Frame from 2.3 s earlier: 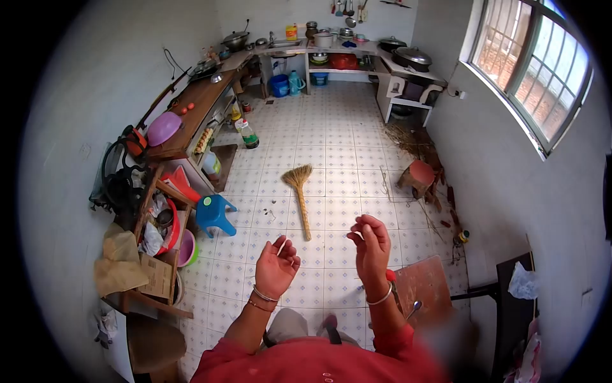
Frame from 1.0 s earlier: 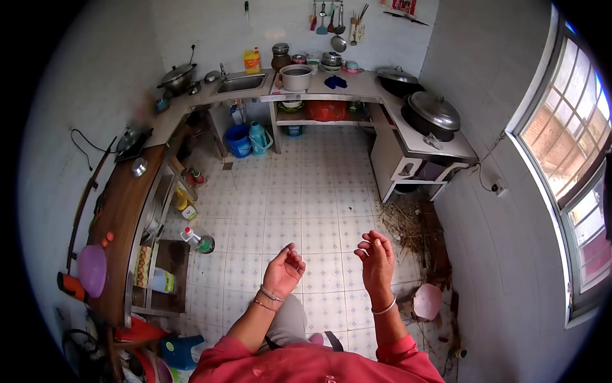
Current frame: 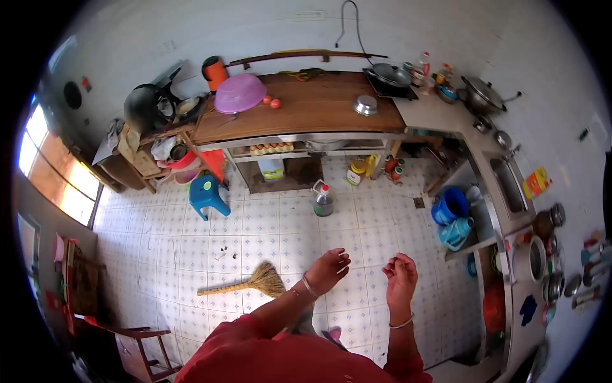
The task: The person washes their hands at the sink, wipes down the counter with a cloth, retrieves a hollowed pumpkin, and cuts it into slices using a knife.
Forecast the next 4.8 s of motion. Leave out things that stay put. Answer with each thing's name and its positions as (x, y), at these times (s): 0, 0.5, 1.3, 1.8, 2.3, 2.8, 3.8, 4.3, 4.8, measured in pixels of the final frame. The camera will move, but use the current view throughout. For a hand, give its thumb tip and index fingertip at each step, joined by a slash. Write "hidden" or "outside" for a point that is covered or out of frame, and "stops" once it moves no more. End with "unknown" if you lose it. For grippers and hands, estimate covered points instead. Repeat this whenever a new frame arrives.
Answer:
pink plastic colander: (239, 94) (239, 94) (239, 94) (237, 94) (282, 61) (323, 88) (318, 84) stops
red tomato: (267, 100) (267, 100) (267, 100) (267, 100) (267, 100) (267, 100) (250, 86) (245, 76) (242, 72)
metal spoon: (230, 119) (230, 119) (230, 119) (230, 119) (230, 119) (230, 119) (233, 108) (235, 100) (237, 93)
left hand: (338, 256)/(344, 253) (193, 124)/(204, 112) (196, 82)/(201, 80) (216, 90)/(216, 92) (260, 60)/(256, 57) (304, 83)/(304, 83) (229, 103)/(231, 99) (231, 95)/(231, 92) (235, 91)/(234, 81)
right hand: (399, 262)/(399, 256) (264, 89)/(255, 87) (242, 65)/(240, 68) (250, 77)/(255, 81) (307, 54)/(308, 56) (350, 83)/(355, 85) (249, 86)/(250, 80) (246, 79)/(247, 73) (244, 77)/(247, 72)

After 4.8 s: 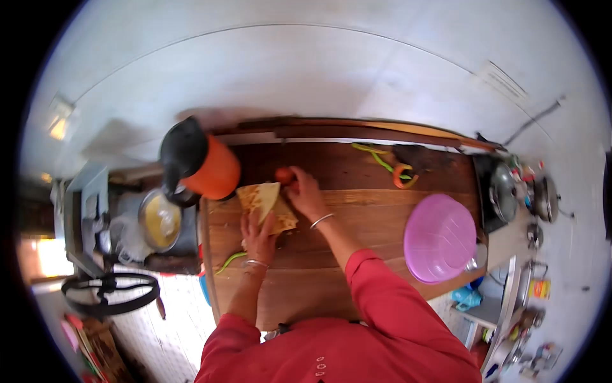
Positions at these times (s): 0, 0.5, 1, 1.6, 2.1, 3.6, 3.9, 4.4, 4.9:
pink plastic colander: (440, 238) (440, 240) (434, 233) (372, 223) (419, 235) stops
red tomato: (283, 175) (276, 165) (276, 165) (276, 165) hidden hidden hidden hidden hidden
metal spoon: (285, 245) (290, 231) (280, 240) (280, 240) hidden hidden hidden hidden hidden
left hand: (275, 234)/(271, 214) (293, 223)/(287, 201) (388, 264)/(387, 246) (330, 267)/(326, 251) (254, 259)/(241, 247) (532, 294)/(531, 297) (536, 285)/(535, 286) (537, 279)/(538, 276) (533, 269)/(534, 272)
right hand: (289, 188)/(294, 168) (416, 273)/(416, 270) (440, 272)/(441, 275) (391, 265)/(395, 259) (349, 271)/(354, 261) (526, 320)/(526, 318) (531, 307)/(532, 304) (537, 292)/(537, 290) (535, 280)/(535, 277)

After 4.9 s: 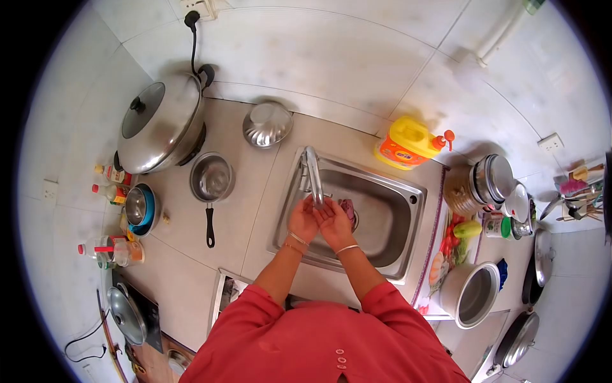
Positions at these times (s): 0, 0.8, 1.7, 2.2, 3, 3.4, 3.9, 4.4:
left hand: (300, 198)/(311, 195) (323, 200)/(334, 199) (322, 199)/(327, 200) (324, 181)/(329, 186) (339, 229)/(344, 229) (331, 245)/(332, 236) (300, 325)/(293, 305) (213, 377)/(214, 372)
right hand: (333, 202)/(327, 199) (320, 198)/(316, 198) (327, 195)/(319, 193) (327, 181)/(322, 184) (322, 236)/(316, 226) (333, 249)/(325, 239) (337, 281)/(330, 260) (215, 357)/(211, 350)

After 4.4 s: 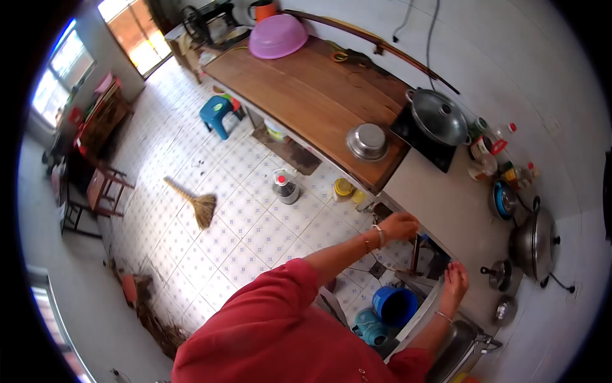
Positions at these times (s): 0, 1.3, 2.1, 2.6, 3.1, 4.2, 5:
clear plastic jug with red cap: (285, 188) (284, 186) (312, 187) hidden hidden hidden hidden
left hand: (415, 229)/(414, 229) (227, 173)/(229, 174) (247, 155)/(249, 156) (234, 138)/(238, 138) (210, 91)/(219, 90) (304, 52)/(312, 54) (324, 79)/(332, 85)
right hand: (458, 268)/(458, 262) (277, 164)/(277, 162) (320, 177)/(319, 178) (276, 155)/(278, 158) (263, 69)/(264, 74) (339, 57)/(338, 58) (345, 129)/(349, 126)

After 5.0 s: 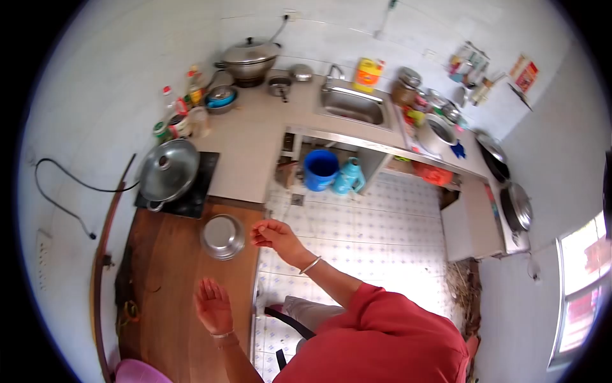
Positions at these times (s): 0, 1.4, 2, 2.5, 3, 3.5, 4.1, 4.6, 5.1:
dark blue cloth: (458, 149) (458, 149) (458, 149) (455, 146) (474, 147) (434, 155) (337, 234) (220, 297) (165, 321)
left hand: (196, 294)/(200, 280) (461, 154)/(461, 156) (467, 142)/(466, 144) (462, 142)/(459, 144) (474, 142)/(471, 137) (435, 166)/(426, 169) (340, 255)/(331, 254) (250, 300)/(231, 309) (181, 338)/(167, 335)
right hand: (262, 228)/(254, 228) (474, 159)/(473, 158) (465, 143)/(463, 142) (459, 142)/(459, 139) (484, 136)/(481, 137) (450, 134)/(444, 134) (336, 211)/(327, 212) (233, 290)/(222, 289) (163, 334)/(154, 327)

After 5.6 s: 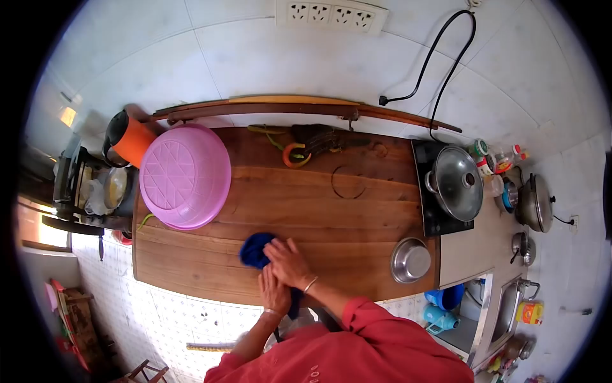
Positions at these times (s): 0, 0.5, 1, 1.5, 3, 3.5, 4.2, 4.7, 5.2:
dark blue cloth: (263, 255) (368, 171) (258, 220) (197, 254) (399, 176) (388, 159) (447, 270) (488, 266) (489, 272)
left hand: (285, 283)/(279, 266) (366, 205)/(368, 187) (271, 259)/(269, 244) (222, 286)/(213, 271) (387, 205)/(391, 189) (370, 190)/(375, 176) (445, 256)/(449, 254) (488, 292)/(486, 270) (381, 259)/(395, 251)
right hand: (273, 266)/(268, 250) (371, 183)/(374, 169) (266, 236)/(262, 220) (206, 273)/(199, 257) (390, 183)/(396, 169) (378, 168)/(385, 157) (431, 277)/(432, 259) (489, 265)/(490, 264) (461, 235)/(447, 221)

